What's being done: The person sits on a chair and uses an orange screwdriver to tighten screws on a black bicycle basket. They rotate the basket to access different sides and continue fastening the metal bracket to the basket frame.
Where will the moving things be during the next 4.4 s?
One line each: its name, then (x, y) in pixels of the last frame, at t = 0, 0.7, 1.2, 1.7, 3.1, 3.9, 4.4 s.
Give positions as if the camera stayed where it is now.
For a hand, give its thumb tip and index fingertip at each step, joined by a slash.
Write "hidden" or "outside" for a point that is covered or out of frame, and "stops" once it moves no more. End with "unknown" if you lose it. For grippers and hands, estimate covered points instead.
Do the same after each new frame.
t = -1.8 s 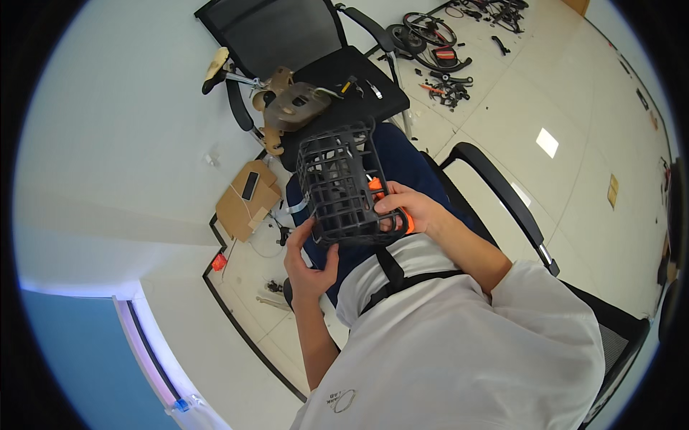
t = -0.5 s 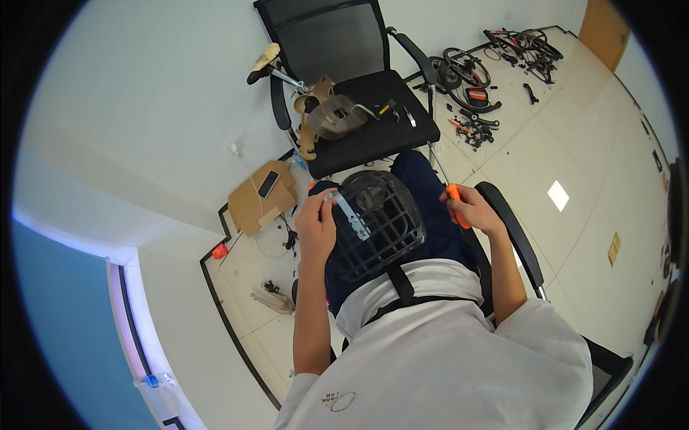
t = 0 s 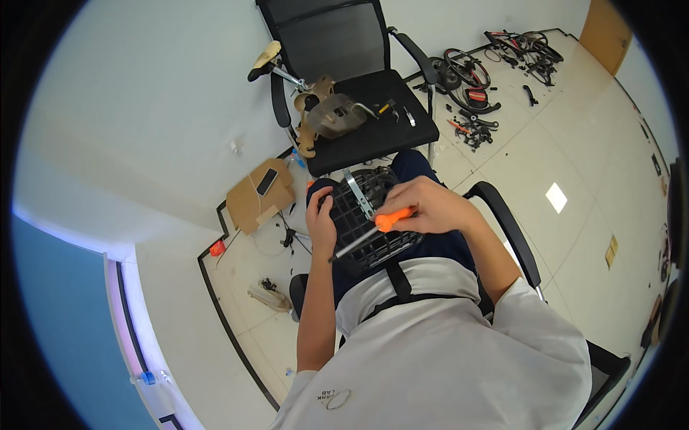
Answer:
black bicycle basket: (372, 220) (375, 221) (376, 217) (386, 225) stops
orange-handled screwdriver: (380, 226) (375, 206) (388, 176) (450, 101) (444, 104) (408, 117) (407, 133)
left hand: (330, 196)/(332, 189) (329, 199)/(330, 192) (331, 197)/(332, 191) (346, 221)/(348, 194) (344, 221)/(346, 196) stops
right hand: (395, 225)/(384, 210) (391, 208)/(387, 193) (397, 177)/(400, 174) (428, 116)/(429, 122) (429, 116)/(432, 124) (417, 132)/(424, 125) (423, 135)/(428, 132)

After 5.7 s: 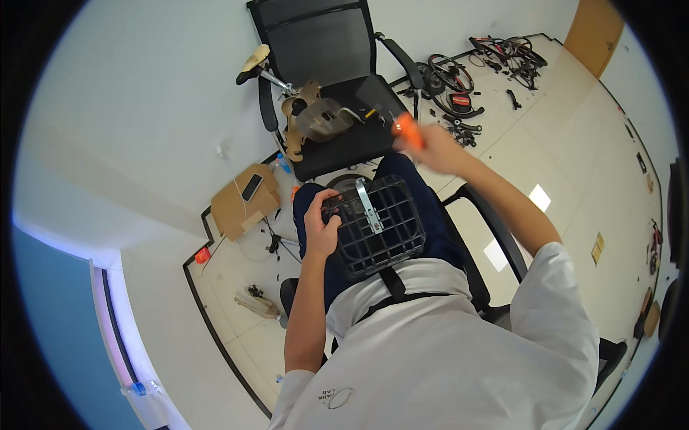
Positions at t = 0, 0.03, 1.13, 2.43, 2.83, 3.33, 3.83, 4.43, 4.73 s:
orange-handled screwdriver: (403, 126) (388, 174) (390, 148) (344, 152) (351, 158) (363, 169) (374, 176) (381, 202) (372, 201)
right hand: (401, 146)/(403, 142) (401, 150)/(404, 144) (416, 152)/(403, 138) (343, 139)/(331, 125) (355, 144)/(344, 132) (367, 158)/(354, 144) (373, 173)/(376, 161) (385, 202)/(376, 186) (372, 209)/(364, 192)

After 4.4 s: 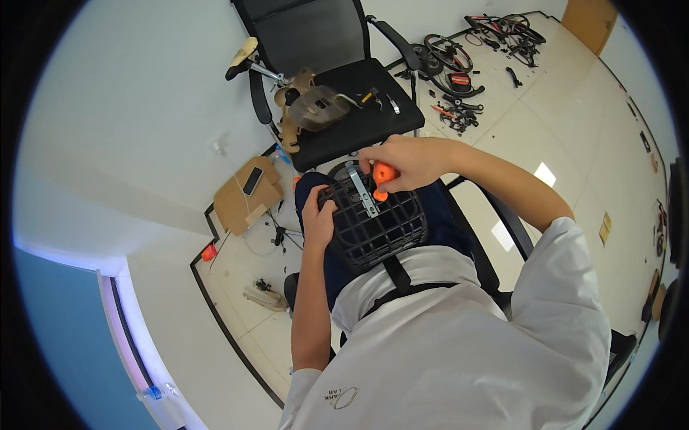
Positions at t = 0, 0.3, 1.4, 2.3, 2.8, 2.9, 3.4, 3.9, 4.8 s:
black bicycle basket: (375, 216) (374, 217) (377, 217) (376, 211) (303, 208) (299, 207) (294, 196) (301, 201) (304, 205)
orange-handled screwdriver: (381, 190) (371, 190) (378, 186) (479, 75) (435, 142) (426, 164) (401, 209) (339, 234) (339, 233)
left hand: (331, 203)/(330, 191) (331, 202)/(329, 190) (333, 202)/(333, 190) (325, 202)/(325, 185) (299, 203)/(316, 190) (297, 203)/(315, 187) (298, 203)/(307, 179) (308, 206)/(312, 177) (301, 200)/(317, 178)
right hand: (385, 190)/(374, 173) (371, 198)/(362, 181) (390, 166)/(381, 150) (488, 89)/(482, 88) (457, 154)/(450, 151) (447, 180)/(441, 168) (434, 229)/(428, 204) (369, 244)/(363, 224) (370, 243)/(363, 224)

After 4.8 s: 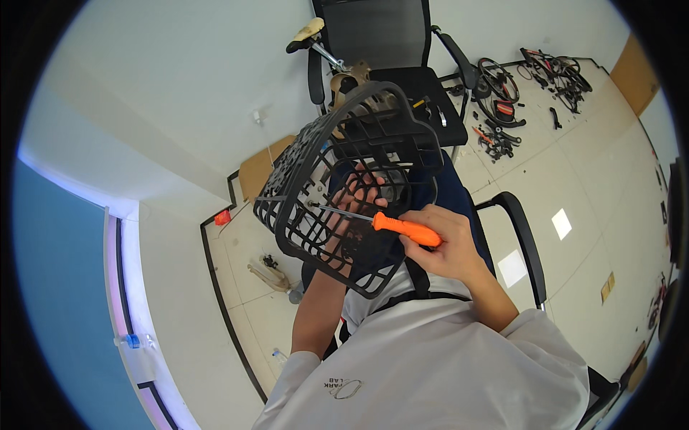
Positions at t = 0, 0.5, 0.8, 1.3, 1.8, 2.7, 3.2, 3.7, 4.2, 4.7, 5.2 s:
black bicycle basket: (347, 189) (384, 188) (404, 196) (411, 194) (405, 194) (405, 193) (411, 189) (421, 197) (411, 194) (410, 192) (419, 190)
orange-handled screwdriver: (381, 223) (413, 208) (427, 210) (435, 207) (425, 210) (430, 190) (434, 198) (444, 194) (428, 201) (436, 190) (437, 199)
left hand: (345, 184)/(365, 166) (338, 181)/(354, 167) (350, 187)/(366, 167) (361, 190)/(374, 173) (360, 192)/(371, 176) (370, 188)/(385, 181) (371, 192)/(385, 191) (376, 196)/(391, 189) (368, 192)/(382, 187) (368, 191)/(383, 188) (373, 195)/(388, 191)
right hand: (407, 239)/(406, 219) (441, 228)/(435, 206) (446, 221)/(440, 214) (448, 219)/(440, 203) (436, 213)/(431, 222) (447, 198)/(451, 193) (446, 209)/(447, 197) (456, 199)/(460, 195) (437, 213)/(442, 209) (448, 193)/(451, 197) (439, 209)/(439, 196)

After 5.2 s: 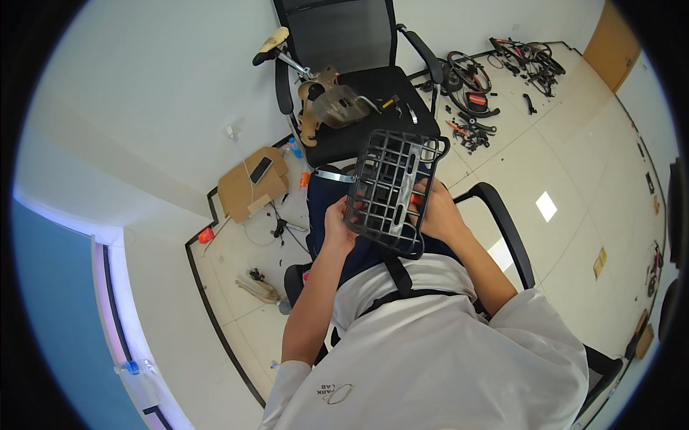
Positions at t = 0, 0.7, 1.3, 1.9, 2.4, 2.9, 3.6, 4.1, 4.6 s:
black bicycle basket: (393, 190) (395, 191) (394, 188) (365, 204) (366, 195) (361, 198) (354, 184) (356, 183) (368, 187)
orange-handled screwdriver: (411, 198) (413, 199) (416, 207) (397, 226) (387, 227) (382, 227) (381, 206) (381, 207) (394, 212)
left hand: (347, 200)/(362, 194) (348, 201)/(363, 195) (350, 205)/(363, 198) (338, 228)/(342, 227) (332, 210)/(332, 204) (338, 213)/(338, 206) (321, 199)/(323, 192) (326, 202)/(328, 198) (336, 203)/(336, 197)
right hand: (415, 208)/(413, 194) (410, 209)/(410, 192) (414, 219)/(415, 207) (399, 236)/(398, 226) (385, 244)/(384, 233) (384, 238)/(385, 229) (380, 210)/(381, 208) (381, 216)/(380, 208) (395, 223)/(390, 214)

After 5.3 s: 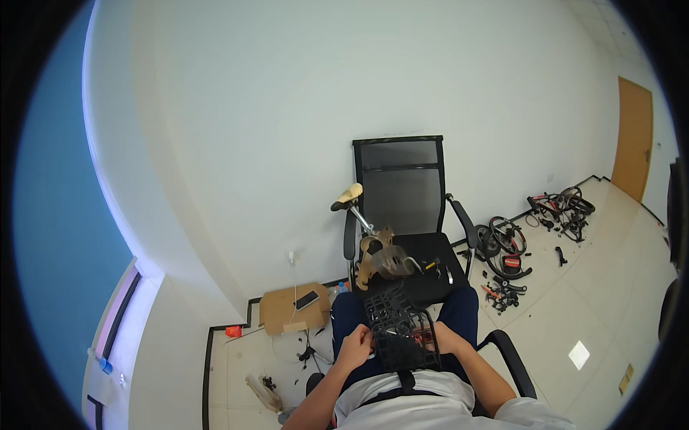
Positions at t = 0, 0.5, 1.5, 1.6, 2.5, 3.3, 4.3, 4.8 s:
orange-handled screwdriver: (421, 339) (425, 359) (422, 340) (421, 341) (429, 357) (427, 357) (427, 349) (421, 343)
left hand: (371, 333)/(371, 335) (373, 334)/(374, 335) (373, 333)/(374, 336) (373, 333)/(374, 335) (376, 341)/(377, 339) (377, 345)/(376, 342) (376, 334)/(373, 329) (377, 333)/(376, 328)
right hand: (421, 344)/(411, 335) (413, 353)/(406, 348) (421, 338)/(415, 329) (421, 338)/(414, 330) (421, 356)/(409, 341) (433, 339)/(416, 343) (425, 354)/(421, 346) (428, 351)/(422, 340)

